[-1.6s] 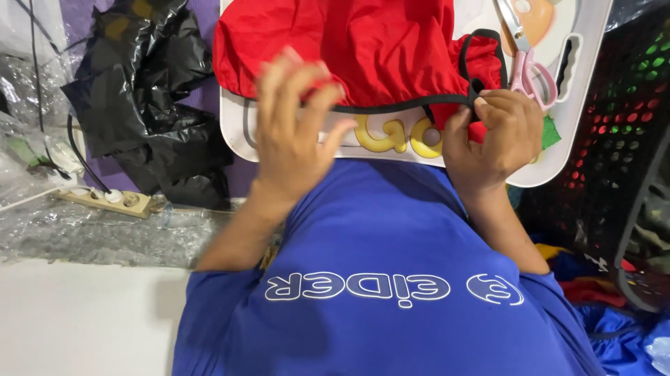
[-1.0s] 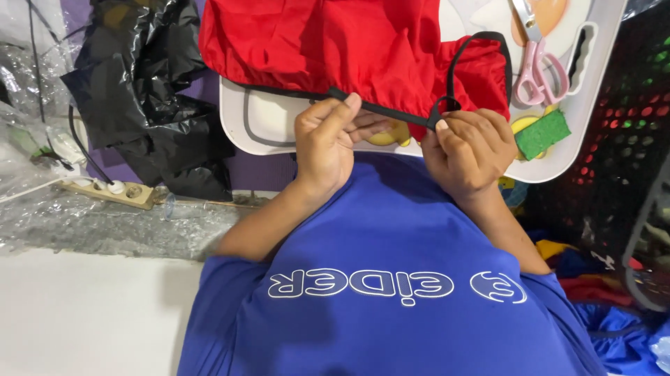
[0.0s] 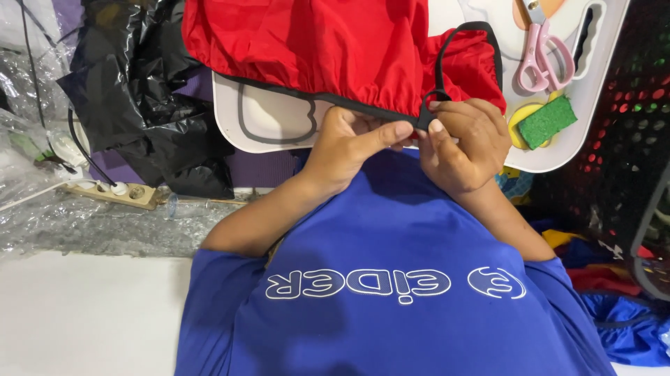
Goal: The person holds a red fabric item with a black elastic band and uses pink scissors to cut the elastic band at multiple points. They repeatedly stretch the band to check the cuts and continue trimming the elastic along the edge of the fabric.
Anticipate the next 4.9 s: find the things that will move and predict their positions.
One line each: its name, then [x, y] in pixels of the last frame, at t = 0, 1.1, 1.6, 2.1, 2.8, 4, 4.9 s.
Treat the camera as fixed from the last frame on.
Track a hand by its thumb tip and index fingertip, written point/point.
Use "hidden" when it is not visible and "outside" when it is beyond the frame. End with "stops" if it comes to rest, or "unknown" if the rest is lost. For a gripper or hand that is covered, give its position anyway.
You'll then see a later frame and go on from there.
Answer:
red fabric cover with black elastic trim: [335, 52] [336, 55] [340, 53] [338, 55] [331, 34] [291, 16] [272, 21]
pink-handled scissors: [540, 33] [540, 33] [540, 33] [540, 33] [540, 33] [521, 130] [466, 114]
left hand: [407, 126]/[401, 123] [407, 117]/[407, 120] [401, 119]/[400, 122] [405, 118]/[406, 121] [381, 68]/[385, 78] [366, 53]/[371, 56] [349, 62]/[356, 50]
right hand: [421, 130]/[426, 125] [426, 117]/[427, 118] [424, 104]/[418, 117] [427, 113]/[424, 120] [535, 88]/[550, 83] [468, 163]/[492, 137] [494, 142]/[494, 129]

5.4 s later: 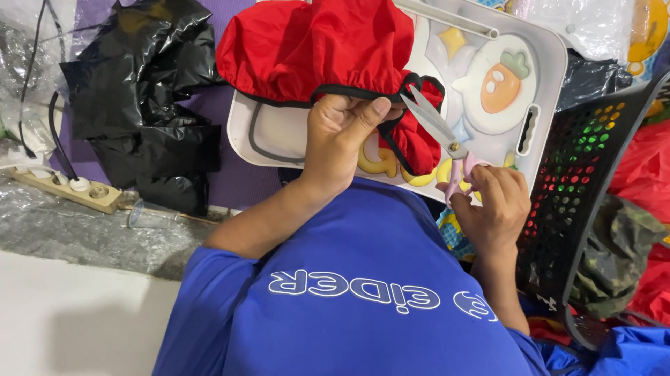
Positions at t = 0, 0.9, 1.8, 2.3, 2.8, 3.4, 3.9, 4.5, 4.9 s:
red fabric cover with black elastic trim: [335, 57] [329, 58] [329, 59] [328, 60] [327, 60] [324, 61] [343, 54] outside outside
pink-handled scissors: [457, 154] [447, 162] [441, 157] [436, 158] [454, 158] [428, 161] [512, 121] [503, 116] [496, 113]
left hand: [385, 101]/[390, 94] [380, 99]/[386, 95] [380, 100]/[386, 98] [381, 101]/[385, 98] [382, 97]/[389, 91] [378, 98]/[382, 93] [364, 86]/[345, 75] [459, 10]/outside outside
right hand: [467, 188]/[469, 176] [447, 191]/[455, 183] [460, 195]/[455, 180] [451, 196]/[449, 182] [434, 187]/[453, 182] [441, 195]/[440, 183] [482, 167]/[500, 156] [483, 141]/[492, 167] [470, 168]/[485, 157]

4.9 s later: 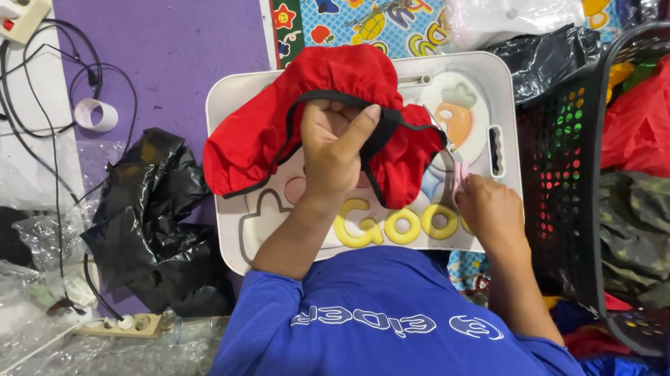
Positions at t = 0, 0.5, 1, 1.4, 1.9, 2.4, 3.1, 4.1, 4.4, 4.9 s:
red fabric cover with black elastic trim: [319, 94] [309, 90] [302, 88] [304, 81] [334, 78] [336, 81] [341, 106] [364, 94] [362, 94] [372, 112]
pink-handled scissors: [455, 157] [445, 185] stops
left hand: [375, 107]/[349, 93] [358, 99]/[355, 96] [352, 96]/[355, 89] [359, 97]/[349, 77] [379, 128]/[358, 89] [347, 103]/[366, 96] [355, 116]/[354, 110] [310, 108]/[311, 127] [286, 101]/[303, 115] [292, 94]/[302, 111]
right hand: [458, 199]/[469, 184] [410, 137]/[424, 119] [405, 90]/[398, 96] [377, 93]/[395, 75] [430, 85]/[439, 82] [412, 96]/[421, 96] [422, 88]/[433, 89] [506, 87]/[498, 104] [501, 82]/[485, 81] [458, 66]/[457, 75]

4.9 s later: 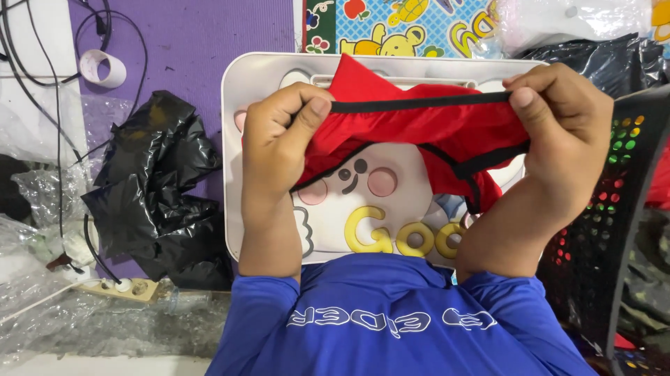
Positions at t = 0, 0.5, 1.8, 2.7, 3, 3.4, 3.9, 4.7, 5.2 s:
red fabric cover with black elastic trim: [408, 125] [417, 129] [424, 109] [428, 110] [428, 123] [429, 121] [433, 97] [420, 104] [420, 104]
left hand: [322, 97]/[331, 115] [326, 95]/[328, 119] [374, 132]/[376, 142] [381, 122]/[380, 112] [358, 123]/[353, 146] [367, 135]/[361, 145] [395, 121]/[405, 117] [300, 107]/[314, 141] [336, 99]/[330, 102]
right hand: [517, 85]/[512, 94] [540, 80]/[537, 95] [505, 101]/[509, 125] [486, 104]/[486, 115] [504, 105]/[505, 126] [506, 99]/[508, 120] [423, 131]/[443, 117] [538, 100]/[539, 112] [498, 100]/[500, 110]

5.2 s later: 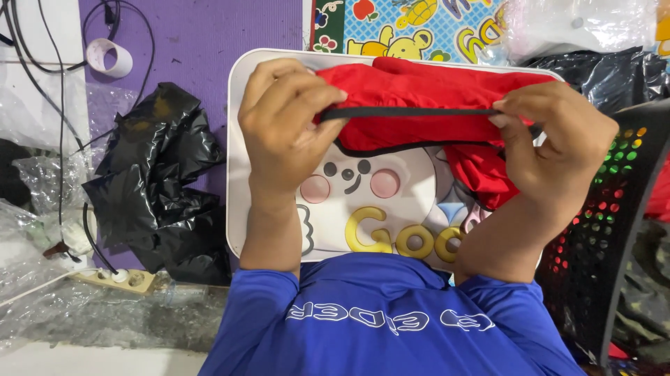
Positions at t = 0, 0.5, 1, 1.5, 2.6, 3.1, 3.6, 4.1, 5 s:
red fabric cover with black elastic trim: [429, 104] [433, 128] [437, 128] [444, 106] [428, 102] [396, 99] [410, 122] [413, 142] [416, 144]
left hand: [346, 95]/[341, 98] [336, 100]/[329, 132] [330, 98]/[331, 126] [393, 120]/[398, 117] [296, 113]/[305, 134] [282, 91]/[277, 121] [358, 109]/[386, 97] [324, 101]/[328, 112] [369, 121]/[384, 115]
right hand: [506, 104]/[508, 113] [532, 98]/[533, 109] [545, 95]/[548, 105] [461, 131]/[503, 100] [534, 124]/[541, 135] [561, 119]/[557, 119] [514, 125]/[524, 125] [529, 114]/[524, 122] [492, 104]/[491, 106]

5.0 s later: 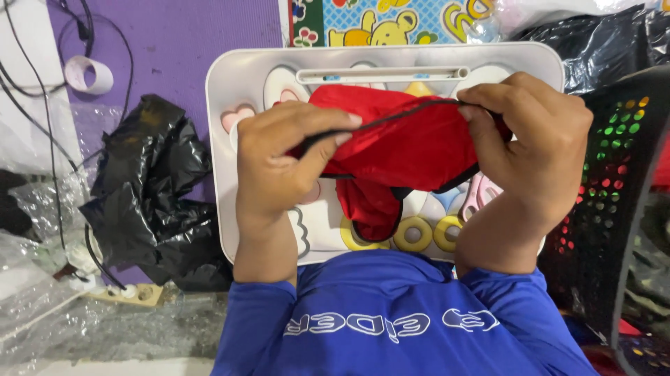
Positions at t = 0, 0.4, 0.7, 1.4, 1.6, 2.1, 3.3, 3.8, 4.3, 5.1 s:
red fabric cover with black elastic trim: [393, 146] [390, 145] [380, 142] [376, 151] [379, 157] [382, 169] [367, 193] [366, 193] [377, 192] [381, 237]
left hand: [339, 129]/[353, 122] [309, 94]/[311, 118] [271, 138]/[278, 153] [354, 214]/[365, 220] [350, 177]/[361, 169] [305, 183]/[351, 167] [287, 211]/[301, 191] [363, 223]/[380, 206] [350, 209]/[330, 207] [310, 217]/[298, 235]
right hand: [470, 95]/[469, 97] [486, 105]/[500, 123] [517, 146]/[516, 170] [449, 202]/[455, 208] [440, 211]/[437, 222] [478, 213]/[476, 224] [503, 200]/[492, 207] [428, 224]/[437, 220] [424, 216]/[441, 213] [507, 178]/[509, 186]

